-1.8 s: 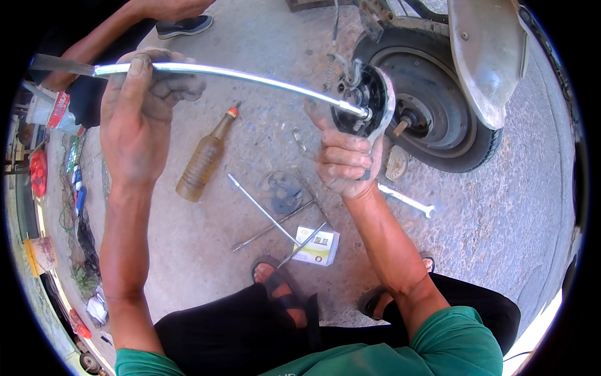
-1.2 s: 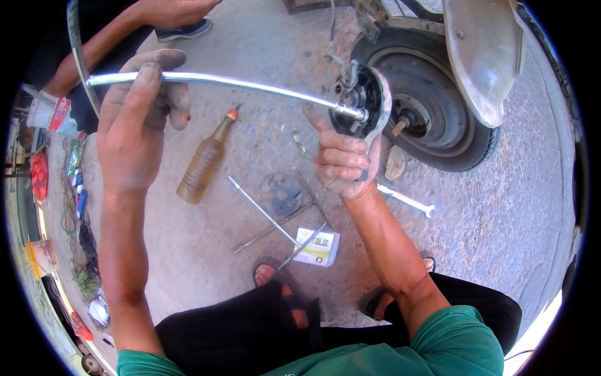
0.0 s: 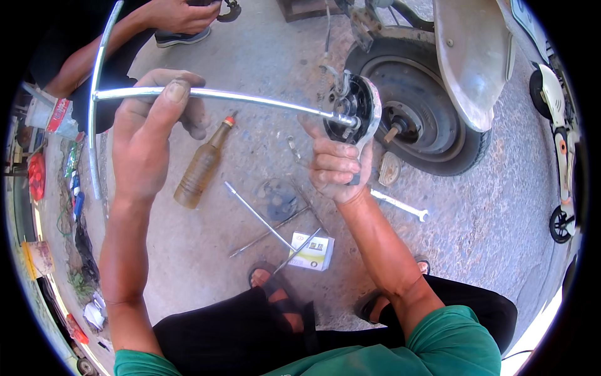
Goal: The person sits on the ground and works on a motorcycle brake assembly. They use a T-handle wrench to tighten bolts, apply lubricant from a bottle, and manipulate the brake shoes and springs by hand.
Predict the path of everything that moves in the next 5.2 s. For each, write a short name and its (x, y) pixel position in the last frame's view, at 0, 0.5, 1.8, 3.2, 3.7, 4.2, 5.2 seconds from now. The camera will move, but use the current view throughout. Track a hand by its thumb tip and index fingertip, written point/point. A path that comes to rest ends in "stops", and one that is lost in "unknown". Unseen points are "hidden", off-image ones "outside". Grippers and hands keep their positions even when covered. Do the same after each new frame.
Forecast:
chrome T-handle socket wrench: (224, 95) (225, 99) (256, 126) (263, 122) (252, 117) (249, 122) (257, 121)
left hand: (176, 85)/(197, 86) (175, 94)/(204, 81) (162, 104)/(162, 103) (164, 137)/(167, 124) (129, 122)/(161, 117) (155, 145)/(158, 111) (156, 135)/(151, 102)
right hand: (370, 127)/(303, 113) (377, 129)/(314, 115) (378, 131)/(325, 125) (372, 127)/(317, 120) (367, 128)/(329, 123) (362, 123)/(333, 126) (377, 127)/(331, 121)

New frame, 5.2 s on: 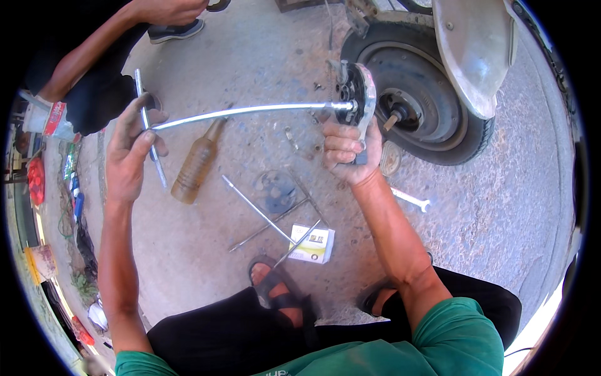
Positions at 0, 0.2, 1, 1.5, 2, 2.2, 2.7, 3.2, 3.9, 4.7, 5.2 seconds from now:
chrome T-handle socket wrench: (244, 110) (241, 107) (246, 109) (239, 112) (254, 195) (276, 219) (280, 234) stops
round drum brake assembly: (356, 100) (355, 98) (351, 98) (325, 98) (319, 95) (317, 95) (320, 97) (318, 99) (323, 106) stops
oil bottle with red cap: (199, 161) (199, 161) (199, 161) (199, 161) (199, 161) (199, 161) (199, 161) (207, 152) (267, 137) (256, 139) (253, 139)
left hand: (149, 131)/(144, 98) (146, 128)/(143, 95) (158, 134)/(164, 127) (153, 125)/(160, 122) (200, 162)/(204, 163) (229, 193)/(229, 196) (218, 183)/(209, 167) (204, 172)/(191, 153) (205, 156)/(209, 123) (209, 153)/(214, 125) (209, 156)/(214, 128)
right hand: (376, 115)/(328, 109) (377, 116)/(325, 109) (365, 112)/(342, 118) (342, 102)/(317, 109) (315, 117)/(311, 112) (307, 124)/(314, 110) (306, 130)/(314, 117) (303, 137)/(315, 121) (315, 143)/(327, 129) (312, 143)/(325, 131) (312, 143)/(326, 133)

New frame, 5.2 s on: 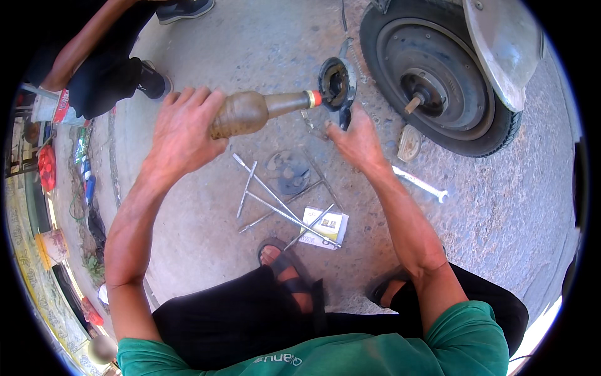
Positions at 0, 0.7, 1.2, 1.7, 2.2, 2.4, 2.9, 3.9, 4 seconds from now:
oil bottle with red cap: (239, 113) (236, 104) (243, 99) (241, 98) (238, 97) (239, 98) (231, 106) (220, 118) (218, 123)
left hand: (218, 135)/(222, 106) (218, 122)/(223, 95) (221, 115)/(232, 88) stops

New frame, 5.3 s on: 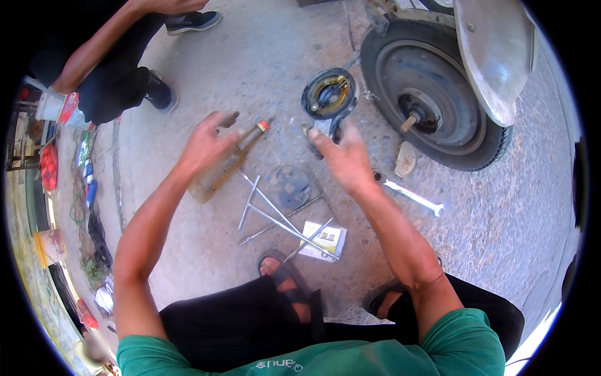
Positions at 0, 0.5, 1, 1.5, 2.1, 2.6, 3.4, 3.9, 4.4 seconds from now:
round drum brake assembly: (330, 96) (318, 105) (319, 100) (331, 102) (331, 105) (343, 105) (352, 99) (398, 72) (404, 77)
left hand: (242, 135)/(236, 113) (313, 116)/(311, 106) (323, 132)/(326, 113) (330, 88)/(324, 72) (326, 92)/(326, 76) (338, 96)/(334, 73) (283, 103)/(280, 101) (298, 106)/(297, 101) (309, 100)/(309, 96)
right hand: (313, 133)/(322, 125) (297, 154)/(321, 116) (335, 110)/(325, 118) (343, 104)/(339, 119) (335, 107)/(348, 114) (350, 106)/(360, 110) (357, 98)/(358, 98) (401, 70)/(391, 71) (403, 81)/(396, 76)

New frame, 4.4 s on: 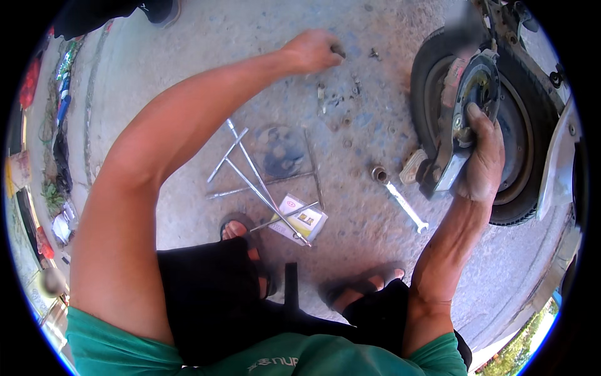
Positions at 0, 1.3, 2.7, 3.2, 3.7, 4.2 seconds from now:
round drum brake assembly: (471, 102) (445, 102) (422, 94) (386, 86) (378, 84) (382, 89)
small metal bolt: hidden (328, 99) (336, 44) hidden hidden hidden
left hand: (337, 61)/(338, 55) (317, 94)/(320, 87) (322, 47)/(314, 39) (403, 58)/(403, 43) (399, 61)/(400, 54) (398, 74)/(403, 70)
right hand: (471, 108)/(460, 93) (452, 107)/(438, 92) (434, 100)/(423, 89) (399, 91)/(397, 75) (392, 91)/(390, 79) (394, 88)/(392, 81)

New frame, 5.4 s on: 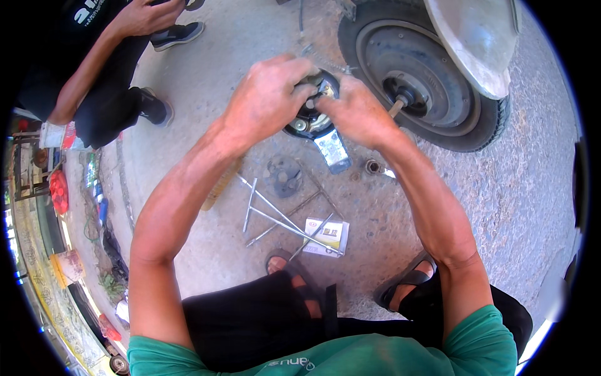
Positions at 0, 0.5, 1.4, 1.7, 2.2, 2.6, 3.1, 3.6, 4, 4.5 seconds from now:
chrome T-handle socket wrench: (295, 231) (295, 231) (295, 231) (295, 231) (295, 231) (298, 231) (279, 215) (296, 233) (265, 193) (281, 192)
round drum brake assembly: (313, 104) (315, 103) (317, 104) (317, 101) (329, 96) (319, 100) (326, 99) (328, 98) (326, 97) (331, 96)
left hand: (309, 87)/(311, 76) (315, 85)/(318, 73) (315, 95)/(320, 85) (290, 90)/(297, 74) (249, 204)/(247, 200) (255, 202)/(249, 201) (255, 201)/(268, 194) (285, 226)/(289, 230) (266, 167)/(273, 197) (291, 197)/(296, 193)
right hand: (320, 104)/(318, 94) (317, 99)/(317, 85) (321, 105)/(321, 93) (328, 100)/(340, 88) (332, 95)/(340, 87) (322, 99)/(332, 88) (330, 89)/(337, 86) (334, 90)/(336, 84) (332, 89)/(337, 81) (339, 86)/(342, 79)

